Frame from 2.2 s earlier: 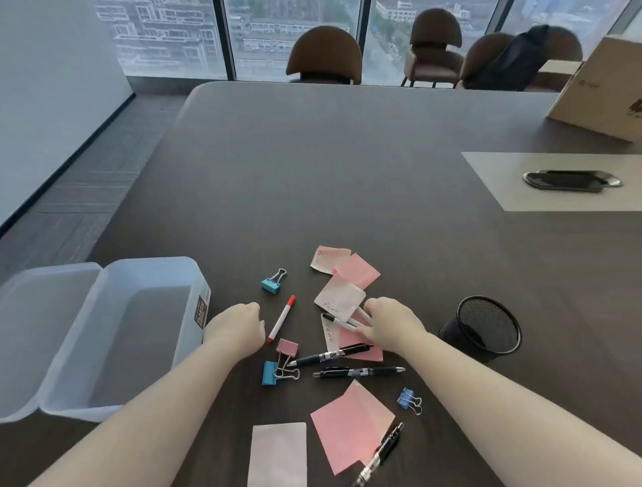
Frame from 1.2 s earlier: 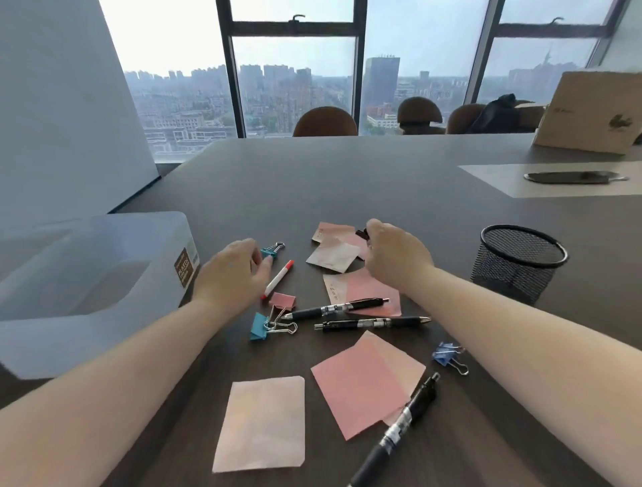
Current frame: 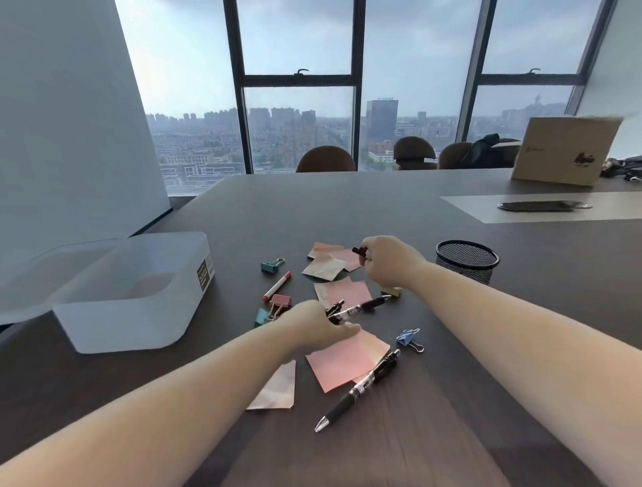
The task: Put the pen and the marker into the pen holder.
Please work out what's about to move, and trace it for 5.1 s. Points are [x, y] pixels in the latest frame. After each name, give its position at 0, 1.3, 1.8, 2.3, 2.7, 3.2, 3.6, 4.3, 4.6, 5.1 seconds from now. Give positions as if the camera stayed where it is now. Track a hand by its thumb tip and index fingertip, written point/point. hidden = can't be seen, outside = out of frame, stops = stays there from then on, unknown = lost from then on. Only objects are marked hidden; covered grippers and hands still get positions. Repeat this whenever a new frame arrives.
black click pen: [359, 307] [233, 261] [232, 258] [241, 252] [256, 254] [303, 200] [435, 176] [437, 213] [442, 221] [450, 238]
black click pen: [334, 310] [230, 263] [226, 255] [243, 255] [247, 254] [298, 200] [430, 176] [431, 213] [436, 222] [444, 240]
black click pen: [358, 390] [236, 238] [238, 239] [236, 249] [248, 263] [300, 209] [431, 182] [436, 221] [439, 226] [444, 250]
white marker with black cap: [360, 252] [294, 273] [268, 280] [300, 238] [293, 260] [352, 204] [473, 199] [467, 260] stops
white marker with red cap: [277, 287] [277, 287] [267, 289] [310, 241] [294, 265] [346, 214] [466, 211] [463, 269] [467, 275] [467, 275]
left hand: [360, 323]/[327, 333] [246, 258]/[247, 258] [249, 244]/[242, 254] [250, 237]/[248, 250] [265, 247]/[260, 245] [313, 195]/[310, 197] [445, 165]/[439, 174] [445, 215]/[434, 211] [447, 212]/[442, 210] [421, 179]/[419, 187]
right hand: [367, 259]/[367, 266] [303, 273]/[301, 271] [285, 285]/[283, 283] [290, 232]/[298, 240] [268, 258]/[290, 266] [325, 194]/[337, 210] [443, 194]/[459, 200] [448, 216]/[450, 219] [455, 215]/[452, 212] [443, 193]/[440, 196]

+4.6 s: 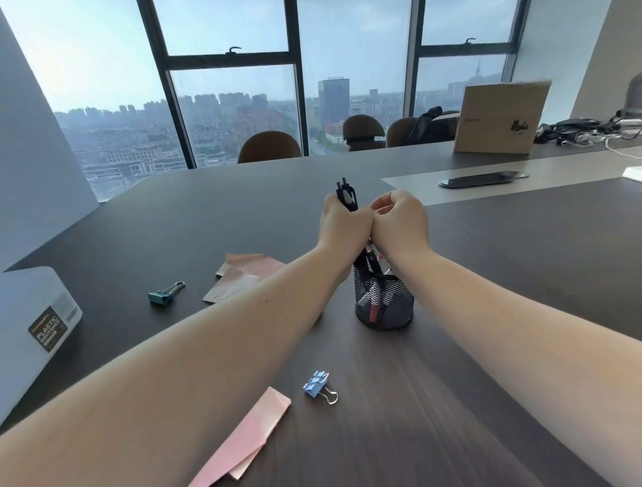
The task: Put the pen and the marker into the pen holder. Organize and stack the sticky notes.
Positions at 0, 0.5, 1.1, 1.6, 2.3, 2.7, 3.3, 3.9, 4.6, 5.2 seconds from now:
black click pen: [354, 221] [374, 243] stops
black click pen: [350, 221] [362, 244] stops
black click pen: [353, 226] [362, 257] stops
pale sticky note with writing: [231, 287] [231, 287] [231, 287] [231, 287] [224, 288] [220, 287] [209, 291] [211, 289] [125, 326] outside
pink sticky note: [264, 267] [264, 267] [264, 267] [264, 267] [258, 265] [235, 243] [241, 263] [249, 253] [243, 323] [223, 345]
peach sticky note: [239, 263] [239, 263] [239, 263] [239, 263] [239, 263] [239, 263] [230, 262] [239, 242] hidden hidden
pink and pale sticky note pair: [261, 326] [261, 326] [261, 326] [261, 326] [261, 326] [261, 326] [261, 326] [261, 326] [261, 326] [239, 336]
left hand: [362, 208]/[355, 205] [321, 170]/[320, 179] [167, 288]/[172, 291] [185, 276]/[180, 285] [226, 284]/[215, 285] [236, 290]/[206, 290] [219, 304]/[202, 295] [209, 299]/[193, 294] [117, 330]/[119, 329] [74, 471]/outside
right hand: [372, 210]/[371, 205] [352, 185]/[351, 187] [243, 262]/[243, 266] [257, 259]/[276, 258] [261, 264]/[280, 254] [237, 241]/[252, 237] [240, 270]/[255, 251] [253, 257]/[255, 243] [247, 321]/[265, 303] [211, 357]/[255, 315]

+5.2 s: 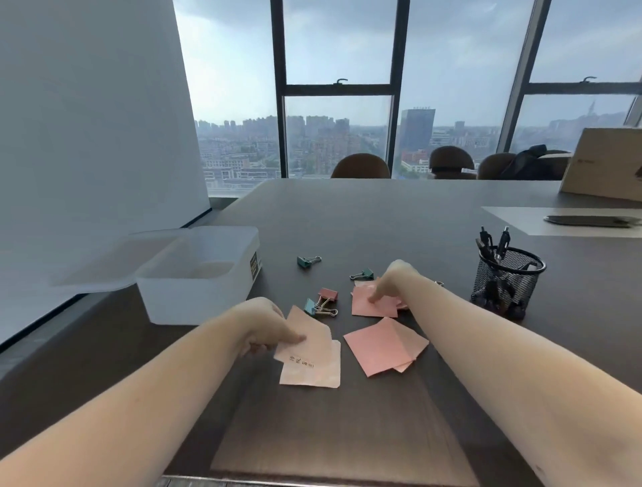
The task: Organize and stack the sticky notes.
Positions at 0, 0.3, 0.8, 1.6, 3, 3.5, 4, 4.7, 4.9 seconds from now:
pale sticky note with writing: [304, 339] [308, 362] [307, 325] [402, 340] [365, 286] stops
pink sticky note: [374, 298] [372, 295] [376, 285] [446, 302] [367, 286] stops
peach sticky note: hidden hidden [370, 269] [433, 280] hidden hidden hidden hidden hidden
pink and pale sticky note pair: [373, 301] [371, 300] [375, 292] [445, 308] [366, 288] stops
pale blank sticky note: [313, 367] [313, 367] [316, 334] [395, 346] hidden hidden hidden hidden hidden
pink and peach sticky note pair: [385, 346] [385, 346] [385, 346] [382, 351] [364, 289] stops
left hand: [305, 339]/[283, 337] [317, 362]/[289, 336] [299, 326]/[303, 323] [399, 357]/[382, 334] [348, 300]/[374, 272] [371, 291]/[350, 256] [349, 252]/[357, 269] [345, 257]/[355, 278] [343, 254]/[356, 273]
right hand: [362, 306]/[389, 288] [368, 296]/[386, 286] [376, 291]/[381, 286] [442, 308]/[446, 303] [372, 287]/[377, 254] [372, 256]/[384, 255] [367, 249]/[377, 258] [379, 256]/[381, 258] [375, 254]/[375, 257]

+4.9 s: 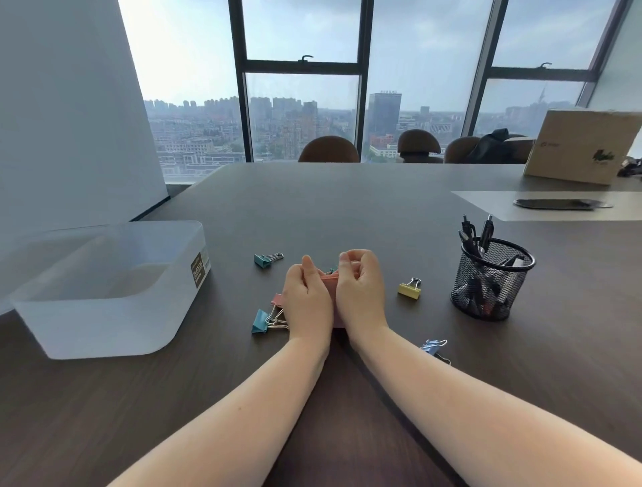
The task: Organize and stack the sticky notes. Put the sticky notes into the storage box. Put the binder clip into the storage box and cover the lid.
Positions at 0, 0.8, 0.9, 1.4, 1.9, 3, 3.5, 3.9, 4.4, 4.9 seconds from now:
pale sticky note with writing: [332, 298] [321, 271] [314, 262] [153, 212] [146, 265] [151, 293] hidden hidden hidden hidden
pink sticky note: [332, 298] [318, 270] [309, 261] [128, 207] [127, 261] [137, 287] [134, 278] stops
pink and pale sticky note pair: [332, 298] [321, 271] [314, 262] [153, 212] [146, 265] hidden hidden hidden hidden hidden
pink and peach sticky note pair: [332, 298] [321, 271] [314, 262] [153, 212] [146, 265] hidden hidden hidden hidden hidden
left hand: [304, 254]/[321, 278] [312, 264]/[323, 255] [296, 258]/[312, 248] [123, 186]/[145, 187] [137, 232]/[138, 239] [153, 278]/[168, 282] [174, 257]/[174, 252] [185, 222]/[184, 228] [303, 319]/[292, 283] [307, 300]/[294, 294]
right hand: [343, 252]/[343, 256] [339, 220]/[333, 249] [331, 209]/[322, 238] [199, 222]/[208, 232] [188, 249]/[183, 252] [191, 251]/[184, 254] [184, 248]/[186, 261] [256, 253]/[255, 267] [372, 307]/[374, 307] [387, 299]/[408, 319]

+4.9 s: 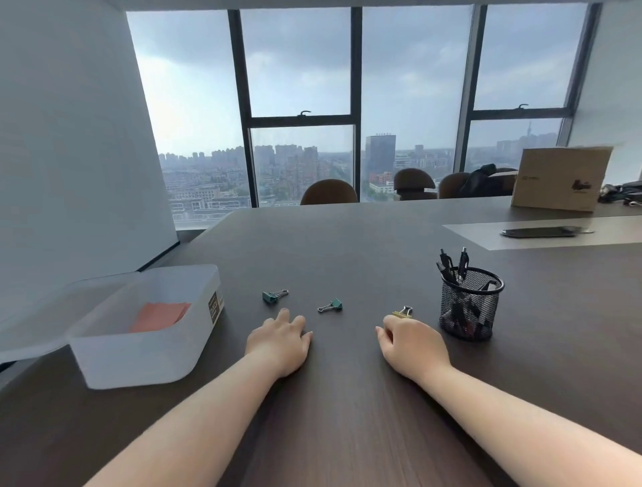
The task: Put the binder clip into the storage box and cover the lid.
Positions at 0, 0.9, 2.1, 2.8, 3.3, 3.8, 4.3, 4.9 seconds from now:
teal binder clip: [273, 297] [280, 297] [282, 295] [290, 299] [290, 297] [273, 269] [168, 267] hidden
turquoise binder clip: hidden [288, 305] [290, 311] [296, 317] [296, 315] [282, 289] hidden hidden
yellow binder clip: [402, 313] hidden hidden hidden hidden hidden hidden [166, 321]
small green binder clip: [333, 305] [333, 305] hidden hidden hidden hidden [193, 298] [170, 319]
left hand: [310, 329]/[298, 325] [288, 290]/[269, 278] [278, 299]/[273, 294] [286, 302]/[281, 298] [288, 298]/[282, 296] [272, 270]/[264, 268] [157, 274]/[158, 273] [137, 308]/[141, 301]
right hand: [379, 325]/[397, 341] [380, 296]/[400, 297] [320, 303]/[339, 295] [334, 304]/[337, 301] [332, 304]/[339, 298] [323, 301]/[323, 298] [184, 284]/[181, 279] [163, 295]/[160, 301]

